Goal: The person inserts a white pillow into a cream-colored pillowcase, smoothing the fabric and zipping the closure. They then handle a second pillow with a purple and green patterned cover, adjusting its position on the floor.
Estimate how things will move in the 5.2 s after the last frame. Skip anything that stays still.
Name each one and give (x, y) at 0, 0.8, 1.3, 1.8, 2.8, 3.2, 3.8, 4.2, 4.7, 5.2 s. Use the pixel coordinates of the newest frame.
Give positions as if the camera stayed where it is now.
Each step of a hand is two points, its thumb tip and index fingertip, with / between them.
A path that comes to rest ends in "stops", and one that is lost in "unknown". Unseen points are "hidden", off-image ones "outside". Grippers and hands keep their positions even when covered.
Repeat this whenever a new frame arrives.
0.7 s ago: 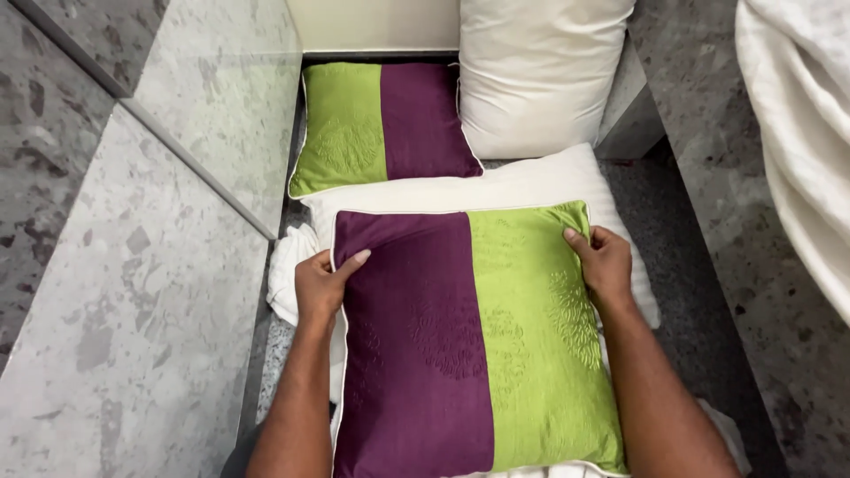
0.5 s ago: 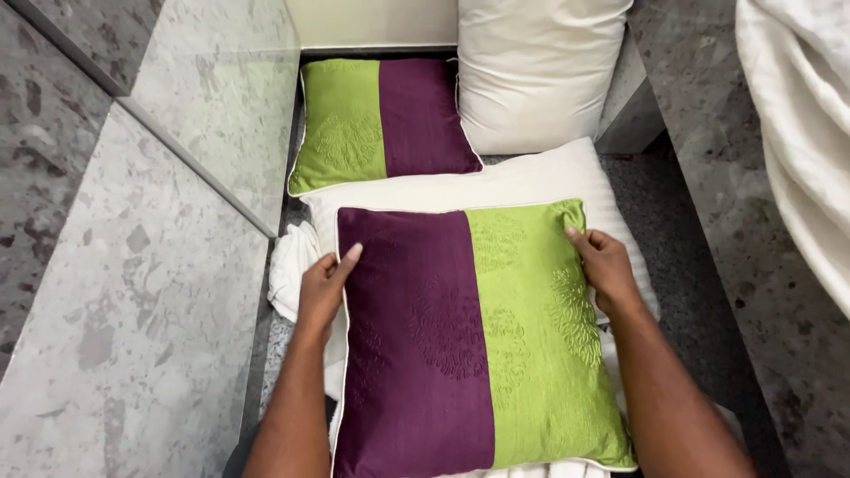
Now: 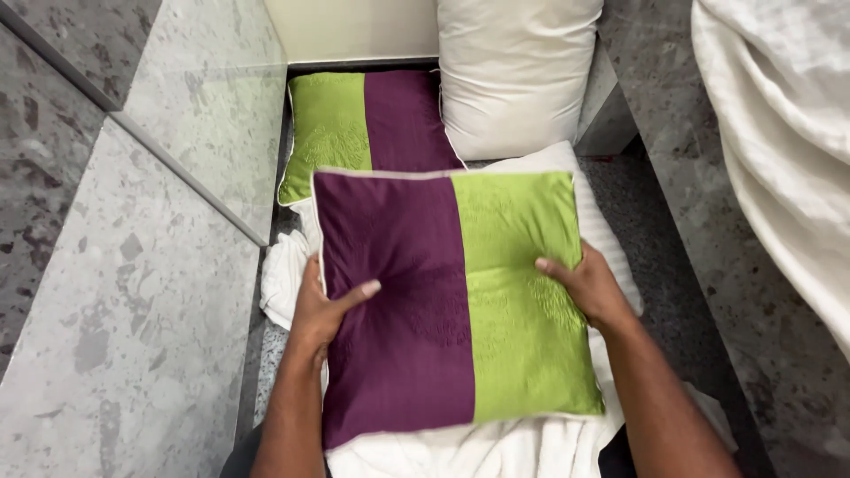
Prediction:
purple and green cushion: (460, 300) (448, 251) (443, 249) (443, 254) (456, 250) (454, 247) (444, 221) (447, 214) (446, 227) (460, 260)
left hand: (378, 287)/(333, 249) (451, 278)/(449, 235) (444, 270)/(429, 235) (446, 267)/(433, 233) (429, 326)/(448, 289) (432, 314)/(442, 290) (438, 274)/(436, 261) (448, 272)/(444, 258) (445, 301)/(442, 271) (449, 348)/(436, 304)
right hand: (537, 265)/(546, 239) (456, 278)/(452, 236) (443, 277)/(442, 235) (446, 281)/(444, 240) (487, 334)/(473, 292) (497, 311)/(474, 284) (479, 303)/(448, 273) (463, 280)/(463, 236) (467, 312)/(466, 263) (473, 355)/(488, 324)

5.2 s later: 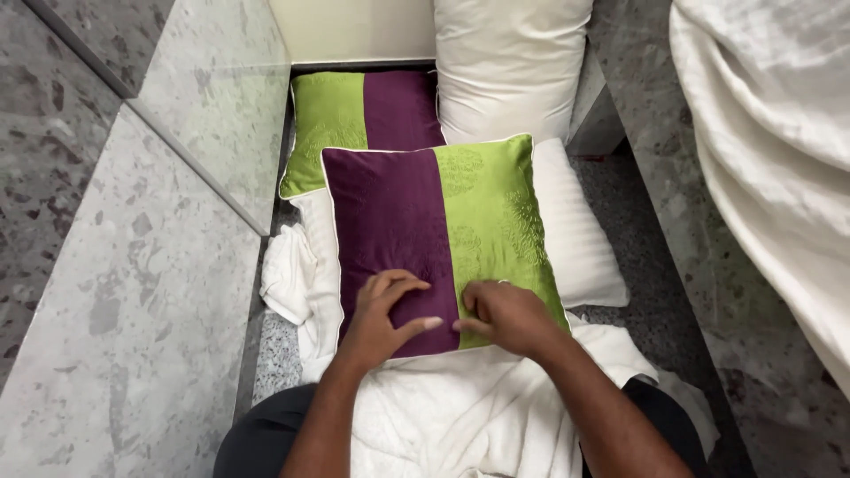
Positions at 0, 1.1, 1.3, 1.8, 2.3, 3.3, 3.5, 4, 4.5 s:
purple and green cushion: (445, 244) (439, 280) (433, 280) (412, 241) (437, 216) (444, 249) (449, 247) (546, 235) (638, 236)
left hand: (434, 328)/(422, 286) (290, 242)/(311, 246) (340, 251)/(316, 238) (300, 267)/(311, 262) (262, 272)/(306, 264) (366, 257)/(350, 248) (377, 264)/(359, 247) (502, 258)/(443, 225) (595, 276)/(581, 251)
right hand: (457, 334)/(472, 306) (526, 228)/(536, 204) (505, 242)/(528, 202) (549, 202)/(582, 159) (536, 224)/(544, 208) (530, 237)/(538, 218) (535, 239)/(548, 214) (572, 232)/(626, 199) (536, 237)/(576, 201)

